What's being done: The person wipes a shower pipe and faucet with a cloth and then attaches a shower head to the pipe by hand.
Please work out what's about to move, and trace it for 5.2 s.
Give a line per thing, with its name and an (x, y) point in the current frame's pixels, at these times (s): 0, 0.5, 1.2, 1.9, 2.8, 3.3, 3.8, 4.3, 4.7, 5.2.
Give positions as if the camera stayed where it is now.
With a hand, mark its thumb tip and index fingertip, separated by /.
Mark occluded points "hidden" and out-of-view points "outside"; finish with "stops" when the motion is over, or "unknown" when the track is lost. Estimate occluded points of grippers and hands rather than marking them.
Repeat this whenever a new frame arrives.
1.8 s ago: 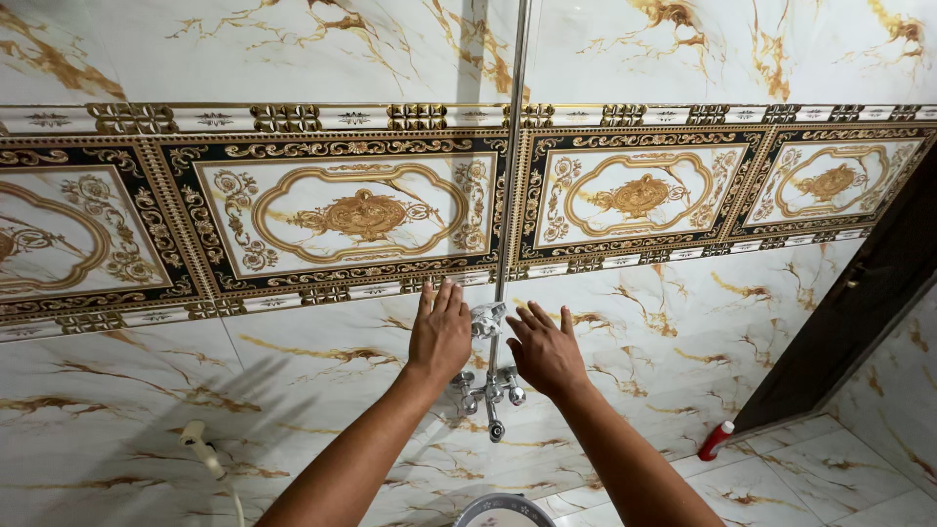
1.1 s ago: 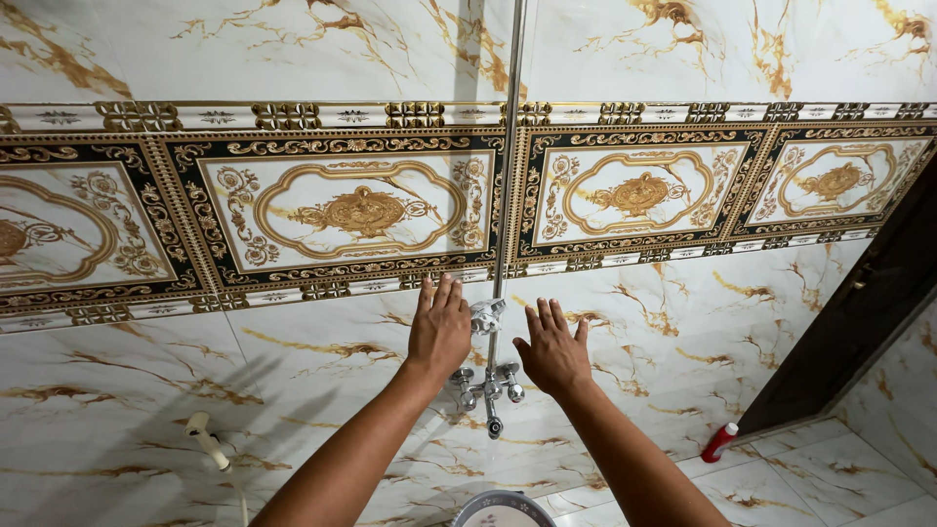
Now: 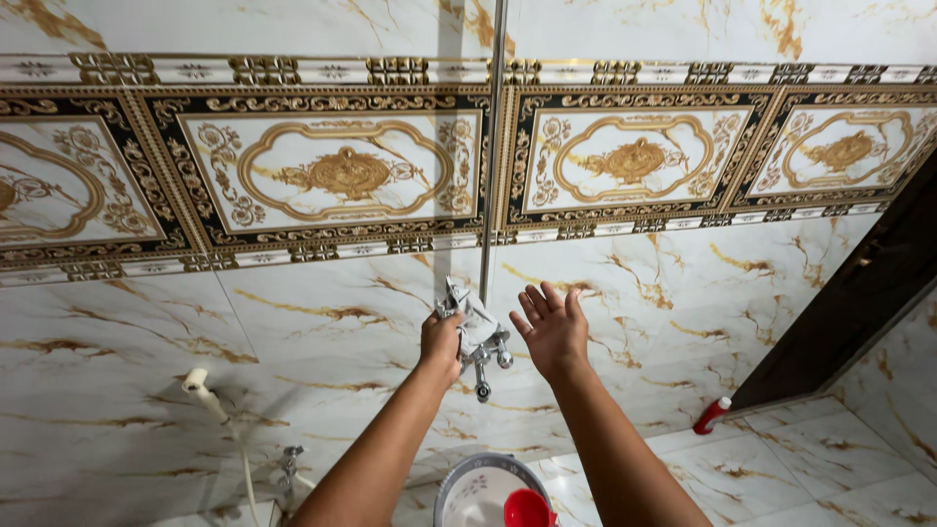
grey cloth: (468, 316) (478, 389) (474, 452) (495, 300) (504, 208) (534, 131) (560, 15) outside outside outside
left hand: (460, 312)/(462, 305) (465, 377)/(471, 379) (468, 438)/(472, 446) (479, 294)/(481, 293) (488, 198)/(486, 136) (519, 121)/(506, 24) outside outside outside outside
right hand: (578, 290)/(542, 283) (572, 349)/(542, 346) (553, 404)/(533, 417) (565, 282)/(534, 282) (610, 139)/(569, 145) (683, 23)/(629, 18) outside outside outside outside

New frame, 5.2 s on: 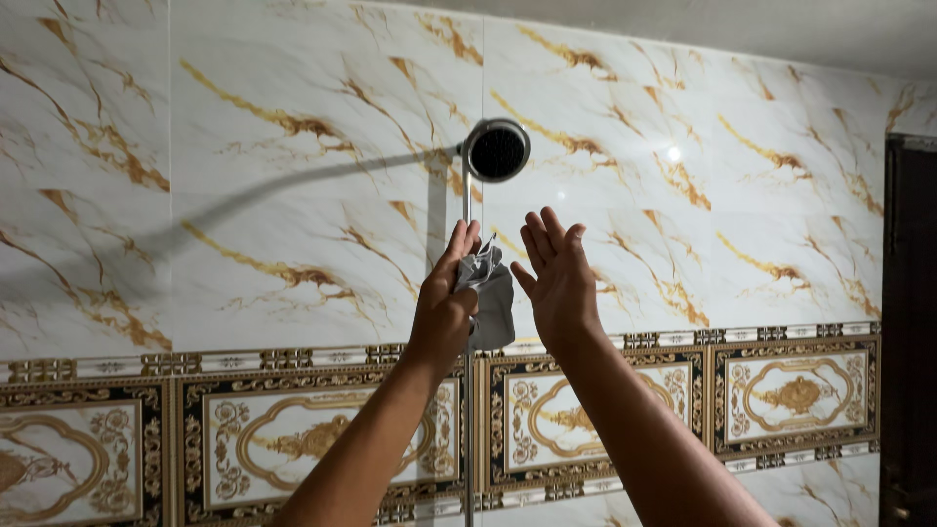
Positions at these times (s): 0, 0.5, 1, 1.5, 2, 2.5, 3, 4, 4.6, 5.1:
grey cloth: (488, 297) (478, 369) (478, 469) outside outside outside outside outside outside outside
left hand: (471, 297)/(462, 221) (462, 364)/(455, 304) (466, 461)/(457, 407) outside outside outside outside outside outside outside
right hand: (581, 228)/(546, 211) (551, 315)/(522, 300) (544, 418)/(521, 406) outside outside outside outside outside outside outside

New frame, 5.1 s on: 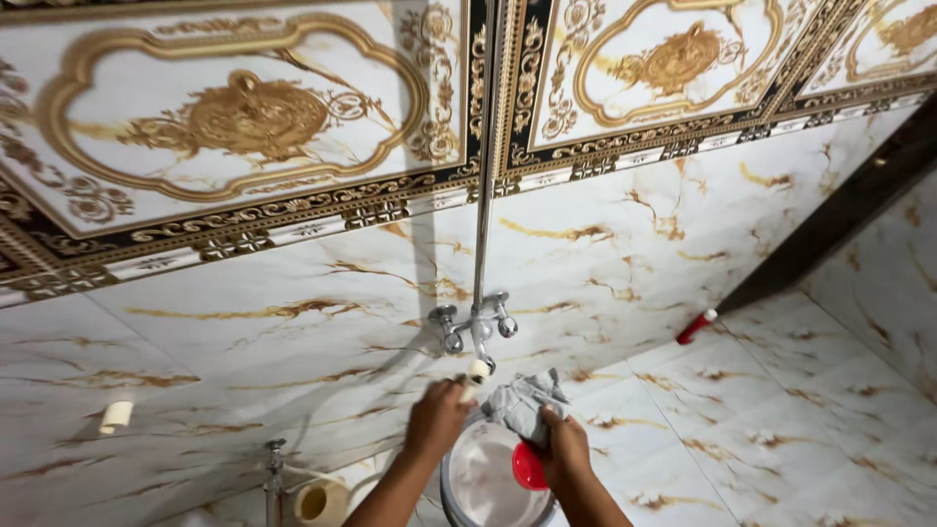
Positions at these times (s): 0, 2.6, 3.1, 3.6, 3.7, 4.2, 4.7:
grey cloth: (527, 404) hidden (560, 444) (544, 418) (537, 411) (530, 396) (539, 406)
cream bidet sprayer with hose: (471, 381) (482, 439) (466, 446) (507, 438) (507, 438) (540, 479) (514, 470)
left hand: (470, 401)/(462, 382) (457, 441)/(460, 408) (461, 457)/(461, 423) (497, 443)/(483, 430) (498, 444)/(486, 421) (515, 478)/(507, 455) (501, 482)/(485, 468)

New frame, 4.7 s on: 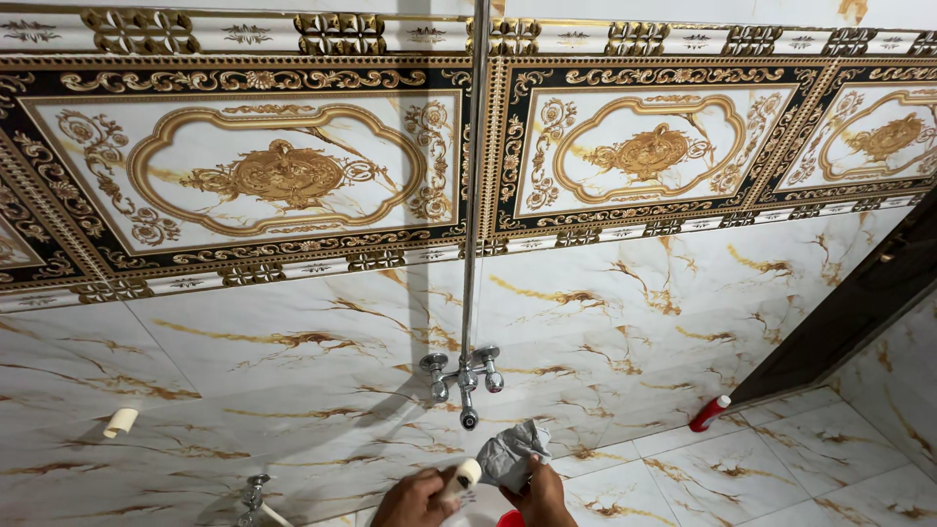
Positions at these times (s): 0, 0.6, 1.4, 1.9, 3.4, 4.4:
grey cloth: (512, 454) (496, 451) (305, 428) (218, 433) (366, 380) (493, 312)
cream bidet sprayer with hose: (458, 482) (370, 468) (205, 442) (174, 442) (201, 441) (201, 441)
left hand: (455, 507)/(444, 494) (373, 480)/(369, 473) (214, 442)/(201, 446) (182, 444)/(176, 447) (354, 373)/(353, 373) (473, 348)/(483, 329)
right hand: (535, 455)/(523, 455) (516, 449)/(507, 448) (323, 420)/(319, 419) (229, 431)/(226, 433) (372, 385)/(378, 383) (484, 316)/(490, 313)

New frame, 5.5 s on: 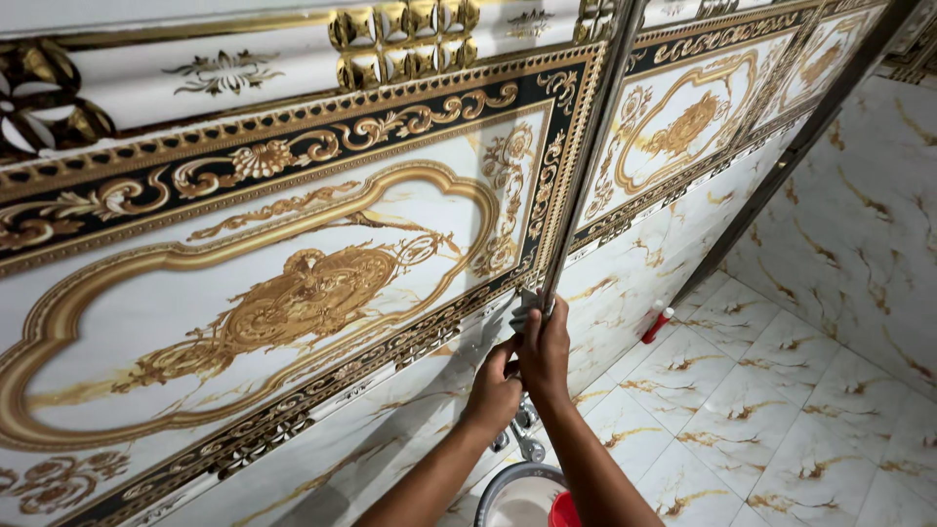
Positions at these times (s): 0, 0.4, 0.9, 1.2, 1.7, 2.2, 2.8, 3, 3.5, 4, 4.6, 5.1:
grey cloth: (527, 312) (530, 323) (538, 261) (518, 355) (534, 293) (539, 283) (559, 222) (560, 220) (552, 251) (583, 166) (560, 196) (543, 241)
left hand: (518, 373)/(522, 337) (529, 341)/(524, 330) (518, 307)/(515, 295) (507, 394)/(505, 353) (509, 363)/(518, 324) (535, 346)/(533, 333) (550, 338)/(540, 338) (550, 337)/(538, 336) (561, 307)/(552, 292) (564, 294)/(543, 276) (559, 298)/(547, 289) (551, 312)/(538, 301)
right hand: (536, 310)/(542, 294) (537, 348)/(534, 337) (542, 275)/(549, 264) (518, 361)/(521, 356) (531, 306)/(534, 297) (543, 289)/(545, 280) (565, 225)/(577, 208) (565, 219)/(571, 211) (564, 238)/(566, 227) (572, 153)/(597, 146) (567, 172)/(580, 160) (541, 234)/(561, 229)

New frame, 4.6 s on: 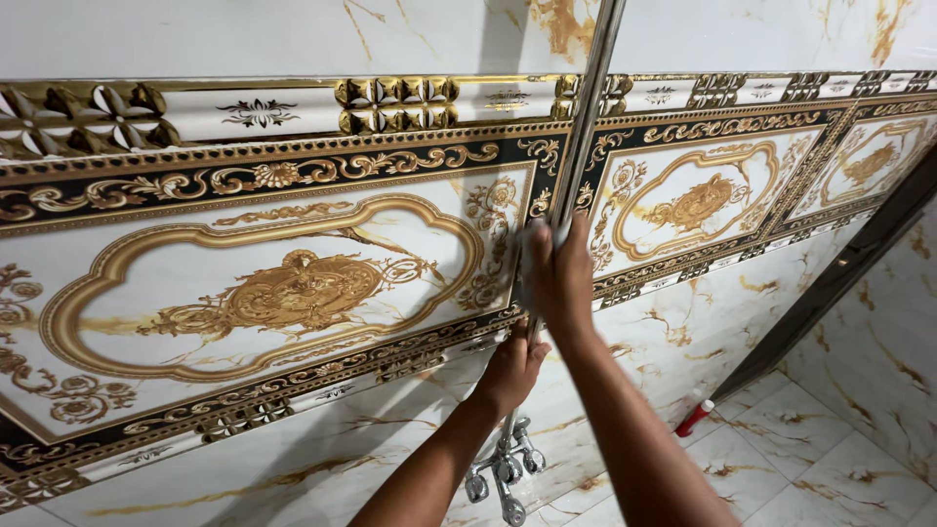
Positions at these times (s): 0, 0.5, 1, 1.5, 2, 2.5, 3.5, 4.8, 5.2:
grey cloth: (536, 249) (528, 288) (529, 305) (537, 253) (533, 295) (560, 185) (564, 170) (515, 353) (500, 408)
left hand: (546, 346)/(537, 337) (539, 359)/(532, 348) (529, 377)/(522, 380) (535, 376)/(524, 375) (534, 378)/(523, 374) (539, 375)/(528, 374) (538, 375)/(528, 374) (492, 384)/(489, 365) (499, 428)/(497, 403)
right hand: (540, 229)/(558, 221) (525, 282)/(546, 280) (520, 301)/(544, 291) (524, 255)/(556, 238) (523, 287)/(544, 277) (544, 193)/(568, 185) (547, 179)/(576, 156) (510, 361)/(530, 344) (504, 424)/(521, 397)

